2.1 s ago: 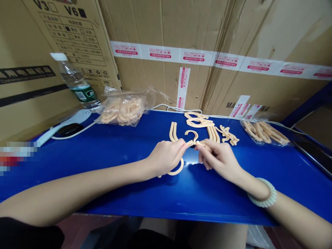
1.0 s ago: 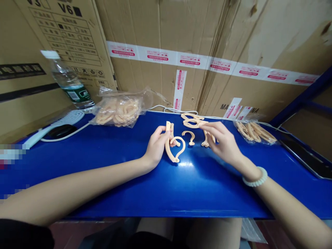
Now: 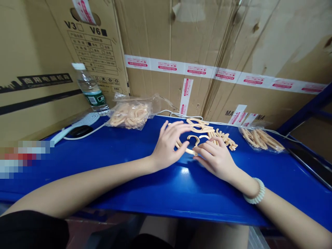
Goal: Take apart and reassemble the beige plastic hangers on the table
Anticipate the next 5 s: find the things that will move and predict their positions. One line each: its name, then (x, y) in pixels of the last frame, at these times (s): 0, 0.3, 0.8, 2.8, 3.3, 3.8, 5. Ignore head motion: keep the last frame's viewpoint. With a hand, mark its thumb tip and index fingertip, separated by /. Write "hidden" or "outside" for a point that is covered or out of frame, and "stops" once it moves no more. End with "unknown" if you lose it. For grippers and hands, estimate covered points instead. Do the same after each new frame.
beige plastic folding hanger: (183, 147) (181, 138) (174, 135) (180, 133) stops
beige plastic hanger hook: hidden hidden (204, 144) (197, 144) stops
left hand: (186, 141)/(190, 131) (194, 154)/(196, 151) (190, 155)/(185, 161) (175, 149)/(179, 150) (175, 149)/(179, 150) (175, 149)/(180, 151) (175, 159)/(184, 146)
right hand: (195, 155)/(194, 152) (196, 155)/(196, 152) (193, 161)/(192, 159) unknown

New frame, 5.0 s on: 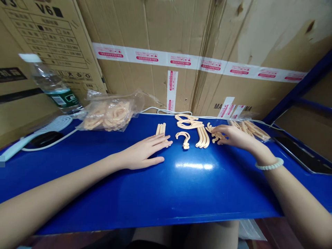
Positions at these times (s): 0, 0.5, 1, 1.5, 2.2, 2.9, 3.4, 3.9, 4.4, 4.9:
beige plastic folding hanger: (189, 124) (189, 124) (189, 124) (190, 118) (213, 117) (218, 116) (206, 131) (179, 146) (175, 146) (164, 174)
beige plastic hanger hook: (184, 138) (184, 138) (184, 138) (184, 138) (187, 137) (181, 127) stops
beige plastic hanger hook: (185, 141) (185, 141) (185, 141) (185, 141) (188, 138) (182, 129) stops
short beige hanger extension: hidden hidden hidden hidden hidden hidden hidden hidden (213, 119) (203, 147)
left hand: (163, 159)/(173, 144) (163, 159)/(173, 144) (163, 159)/(173, 148) (163, 157)/(171, 146) (189, 149)/(192, 146) (207, 148)/(209, 148) (191, 151)/(191, 150) (175, 148)/(173, 148) (169, 140)/(167, 148) (182, 162)/(182, 162)
right hand: (218, 141)/(210, 133) (218, 133)/(215, 129) (201, 127)/(198, 120) (196, 122)/(194, 113) (218, 120)/(220, 115) (222, 117)/(223, 112) (212, 122)/(210, 115) (191, 147)/(196, 150) (196, 138)/(196, 138) (184, 157)/(183, 158)

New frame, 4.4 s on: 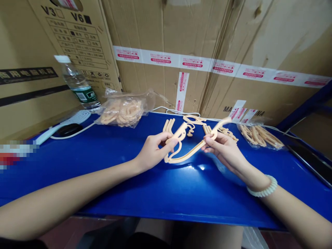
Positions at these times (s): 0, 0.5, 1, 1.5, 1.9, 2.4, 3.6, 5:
beige plastic folding hanger: (185, 145) (173, 171) (170, 174) (171, 162) (173, 162) (174, 159) (168, 146) (175, 146)
short beige hanger extension: (223, 122) (211, 149) (225, 185) (229, 125) (232, 125) hidden hidden hidden
left hand: (178, 140)/(175, 147) (189, 162)/(188, 163) (187, 162)/(181, 172) (180, 146)/(185, 148) (180, 149)/(185, 145) (178, 138)/(184, 140) (170, 135)/(168, 143) (177, 143)/(179, 143)
right hand: (204, 139)/(204, 140) (191, 157)/(190, 158) (198, 169)/(191, 171) (233, 131)/(229, 123) (231, 129)/(231, 126) (181, 186)/(177, 184) (196, 153)/(196, 159) (206, 145)/(194, 138)

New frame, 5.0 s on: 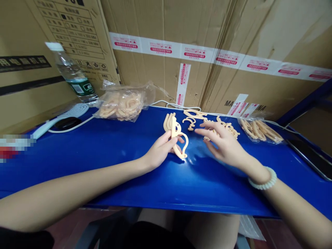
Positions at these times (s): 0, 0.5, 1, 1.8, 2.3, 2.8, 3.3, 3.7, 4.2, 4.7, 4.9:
beige plastic folding hanger: (177, 139) (180, 139) (184, 141) (181, 148) (174, 159) (168, 149) (171, 147) (173, 146) (182, 139) (176, 147) (163, 125)
small beige hanger clip: hidden hidden hidden hidden (188, 154) (233, 118) hidden hidden hidden hidden hidden
left hand: (179, 137)/(181, 137) (180, 139)/(187, 136) (182, 141)/(188, 138) (178, 147)/(181, 146) (182, 150)/(177, 154) (177, 132)/(175, 134) (171, 129)/(169, 130) (174, 129)/(171, 129) (185, 150)/(188, 145) (177, 150)/(179, 156) (175, 143)/(179, 149)
right hand: (208, 139)/(196, 131) (199, 151)/(187, 144) (199, 152)/(190, 137) (192, 148)/(186, 148) (190, 157)/(192, 164) (236, 118)/(231, 120) (233, 128)/(223, 126) (184, 168)/(177, 152) (190, 155)/(191, 149) (184, 159)/(183, 156) (185, 150)/(184, 149)

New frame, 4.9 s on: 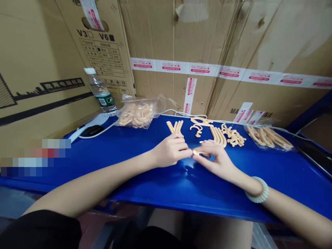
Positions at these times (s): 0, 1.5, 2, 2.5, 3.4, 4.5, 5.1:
beige plastic folding hanger: (201, 121) (201, 121) (201, 121) (201, 121) (203, 121) (208, 119) (195, 148)
right hand: (193, 155)/(192, 155) (214, 124)/(210, 126) (217, 123)/(214, 124) (221, 123)/(216, 123) (211, 123)/(210, 119) (216, 117)/(214, 115) (208, 145)/(204, 139)

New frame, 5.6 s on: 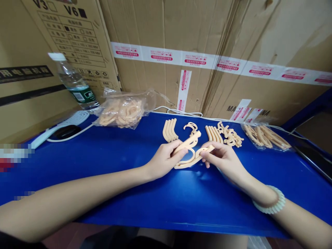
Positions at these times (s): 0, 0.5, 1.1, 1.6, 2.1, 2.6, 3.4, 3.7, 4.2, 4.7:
beige plastic folding hanger: (189, 151) (180, 147) (182, 169) (182, 177) (180, 173) (176, 161) (175, 158) (175, 157) (180, 157) (188, 148)
short beige hanger extension: hidden (205, 125) (223, 152) (225, 169) (232, 186) (239, 126) hidden hidden hidden hidden
left hand: (187, 148)/(183, 155) (173, 137)/(173, 143) (194, 157)/(190, 157) (193, 158)/(191, 166) (194, 156)/(189, 167) (188, 144)/(191, 150) (186, 145)/(189, 147) (185, 143)/(188, 145) (186, 141)/(191, 139) (191, 147)/(189, 151)
right hand: (200, 151)/(201, 152) (210, 141)/(212, 144) (200, 155)/(198, 155) (207, 162)/(198, 165) (206, 161)/(202, 165) (241, 133)/(235, 126) (226, 137)/(219, 133) (228, 134)/(223, 133) (192, 176)/(184, 176) (195, 167)/(192, 168)

